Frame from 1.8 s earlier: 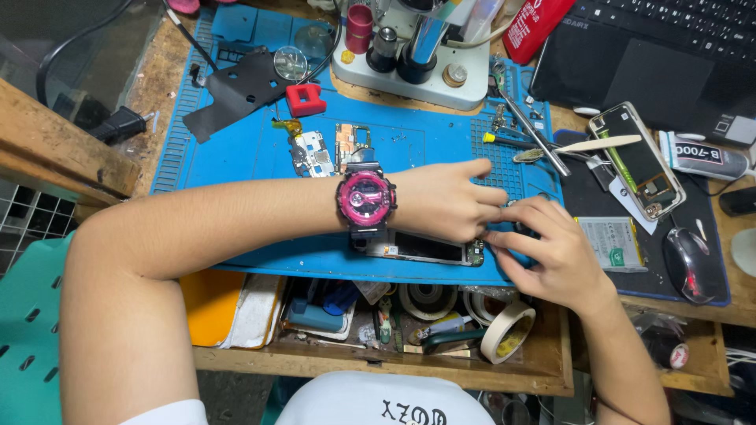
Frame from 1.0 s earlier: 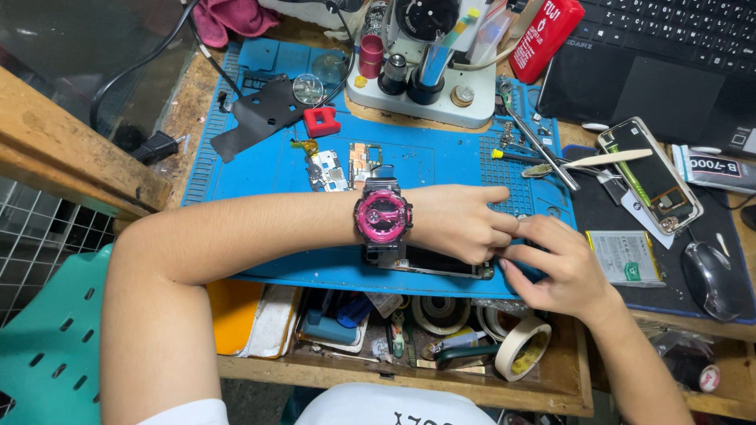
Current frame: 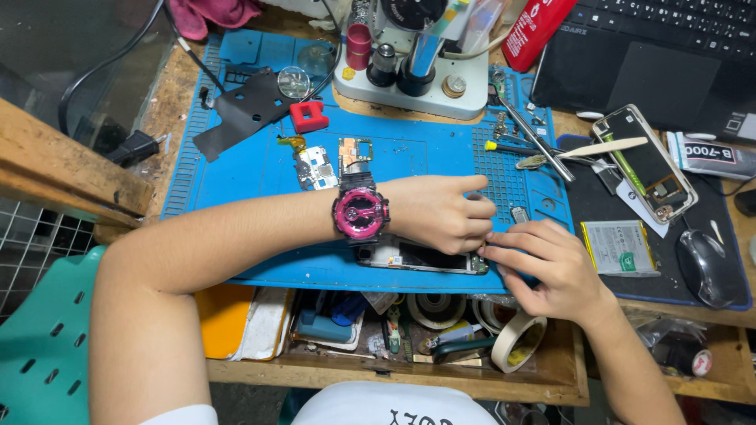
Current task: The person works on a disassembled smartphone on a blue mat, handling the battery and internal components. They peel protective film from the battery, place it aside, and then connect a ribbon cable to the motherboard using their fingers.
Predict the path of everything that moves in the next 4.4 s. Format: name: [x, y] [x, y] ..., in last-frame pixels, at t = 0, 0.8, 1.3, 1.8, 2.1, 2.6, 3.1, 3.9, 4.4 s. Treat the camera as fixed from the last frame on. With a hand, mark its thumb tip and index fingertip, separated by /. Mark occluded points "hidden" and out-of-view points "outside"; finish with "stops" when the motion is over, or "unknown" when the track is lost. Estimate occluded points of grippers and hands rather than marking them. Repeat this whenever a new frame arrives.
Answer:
left hand: [465, 240]/[466, 230] [468, 240]/[470, 231] [463, 239]/[463, 230] [463, 240]/[463, 232] [464, 239]/[462, 231] [464, 241]/[465, 233] [464, 237]/[467, 229] [466, 238]/[471, 229] [460, 256]/[472, 246]

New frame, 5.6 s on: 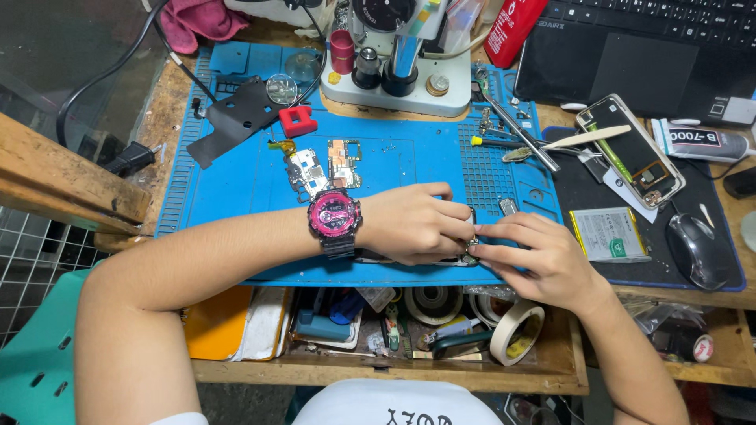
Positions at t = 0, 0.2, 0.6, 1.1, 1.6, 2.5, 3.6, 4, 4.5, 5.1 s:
silver phone battery with yellow edges: [608, 235] [608, 235] [608, 235] [608, 235] [608, 235] [608, 235] [608, 235] [608, 235] [608, 234] [644, 239]
left hand: [448, 260]/[451, 253] [448, 259]/[451, 252] [448, 258]/[455, 251] [442, 261]/[453, 253] [444, 262]/[454, 256] [443, 260]/[449, 253] [441, 255]/[457, 249] [439, 245]/[457, 238] [441, 244]/[466, 233] [438, 233]/[470, 216]
right hand: [488, 264]/[476, 249] [488, 264]/[476, 248] [486, 263]/[475, 248] [488, 267]/[476, 250] [494, 267]/[481, 253] [482, 267]/[477, 250] [482, 268]/[472, 251] [485, 266]/[472, 249] [607, 260]/[613, 202] [629, 257]/[640, 213]

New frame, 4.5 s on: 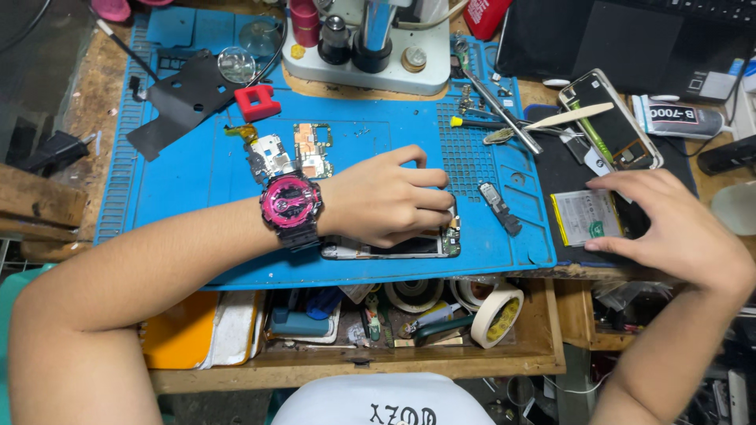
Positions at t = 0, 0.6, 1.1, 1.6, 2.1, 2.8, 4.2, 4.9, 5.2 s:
silver phone battery with yellow edges: [588, 217] [621, 221] [508, 153] [470, 192] [447, 209] [429, 182] [431, 176] [433, 185] [431, 192]
clear protective film with black marks: hidden hidden hidden hidden [462, 215] [437, 187] [437, 187] [444, 204] [441, 206]
left hand: [422, 234]/[448, 222] [419, 223]/[453, 204] [442, 212]/[467, 124] [431, 200]/[446, 179] [434, 182]/[434, 186] [429, 158]/[427, 158] [428, 199]/[439, 105] [440, 223]/[458, 126] [425, 229]/[464, 145]
right hand: [587, 243]/[593, 185] [607, 239]/[618, 194] [515, 143]/[559, 100] [519, 169]/[477, 162] [498, 178]/[485, 167] [410, 245]/[455, 125] [427, 249]/[441, 135] [453, 203]/[454, 201] [452, 210]/[452, 210]

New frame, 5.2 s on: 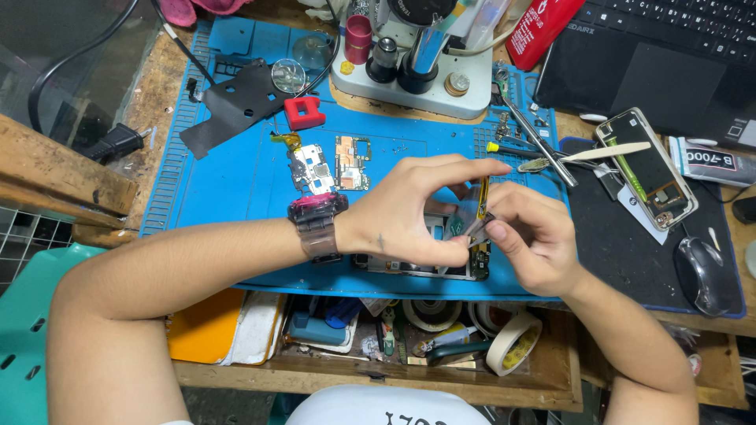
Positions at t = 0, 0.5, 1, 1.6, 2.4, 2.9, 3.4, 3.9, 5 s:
silver phone battery with yellow edges: [472, 210] [466, 223] [464, 221] [466, 206] [459, 217] [481, 241] [481, 195] [486, 176] [475, 190]
clear protective film with black marks: [478, 224] [477, 228] [478, 231] [475, 217] [462, 234] [493, 249] [493, 208] [498, 191] [499, 195]
left hand: [462, 246]/[508, 167] [458, 233]/[506, 165] [454, 220]/[507, 161] [471, 205]/[492, 174] [470, 216]/[459, 203] [482, 222]/[474, 240] [476, 182]/[469, 182] [490, 215]/[485, 175] [469, 200]/[479, 195]
right hand: [488, 228]/[487, 229] [509, 230]/[494, 238] [511, 232]/[500, 242] [455, 239]/[488, 202] [471, 221]/[476, 223] [515, 237]/[510, 254] [484, 238]/[521, 218] [475, 227]/[480, 216] [517, 220]/[497, 211]

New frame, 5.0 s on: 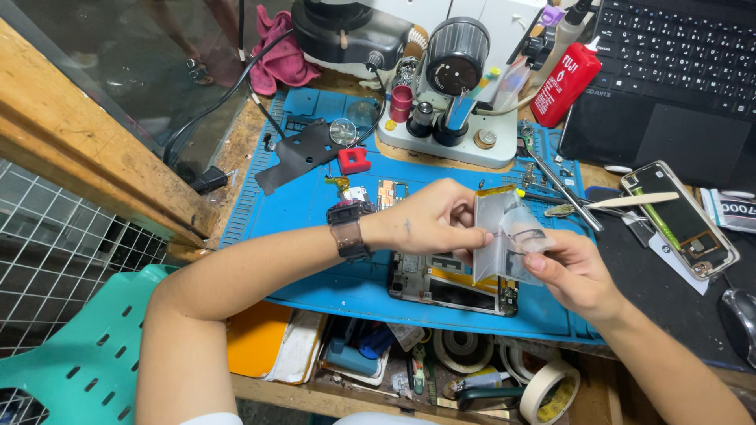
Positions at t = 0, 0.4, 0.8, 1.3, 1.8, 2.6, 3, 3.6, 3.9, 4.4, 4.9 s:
silver phone battery with yellow edges: [496, 233] [493, 229] [487, 230] [490, 242] [490, 234] [483, 238] [490, 251] [484, 234] [487, 247] [483, 251] [483, 244]
clear protective film with black marks: [520, 238] [521, 237] [506, 239] [502, 258] [529, 264] [524, 257] [518, 265] [505, 249] [525, 265] [526, 271] [537, 266]
left hand: [490, 240]/[499, 237] [485, 231]/[496, 222] [492, 241]/[503, 222] [487, 249]/[499, 224] [493, 256]/[514, 227] [479, 255]/[484, 243] [486, 258]/[501, 229] [493, 230]/[502, 214] [496, 233]/[504, 228] [489, 239]/[501, 231] [485, 227]/[500, 218]
right hand: [538, 262]/[519, 254] [535, 261]/[542, 273] [496, 270]/[503, 256] [500, 257]/[494, 256] [539, 261]/[517, 262] [537, 258]/[534, 267] [504, 248]/[509, 235] [518, 229]/[521, 234] [539, 237]/[533, 257] [551, 244]/[542, 272] [564, 230]/[545, 255]

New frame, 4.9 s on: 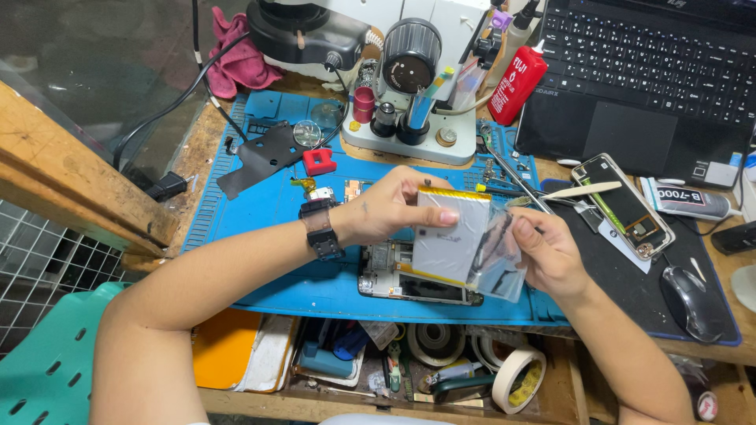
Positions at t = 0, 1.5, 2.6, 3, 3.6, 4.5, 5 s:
silver phone battery with yellow edges: [449, 237] [464, 220] [446, 224] [455, 217] [468, 225] [476, 251] [478, 247]
clear protective film with black marks: [501, 256] [523, 248] [609, 256] hidden hidden hidden hidden
left hand: [449, 220]/[464, 211] [448, 257]/[468, 233] [429, 250]/[460, 223] [428, 225]/[451, 210] [447, 237]/[443, 232] [447, 233]/[464, 212] [444, 229]/[457, 214]
right hand: [524, 220]/[508, 245] [532, 262]/[525, 273] [614, 221]/[609, 210] [730, 299]/[752, 273] [651, 319]/[701, 284] [491, 227]/[490, 215] [494, 223]/[498, 222]

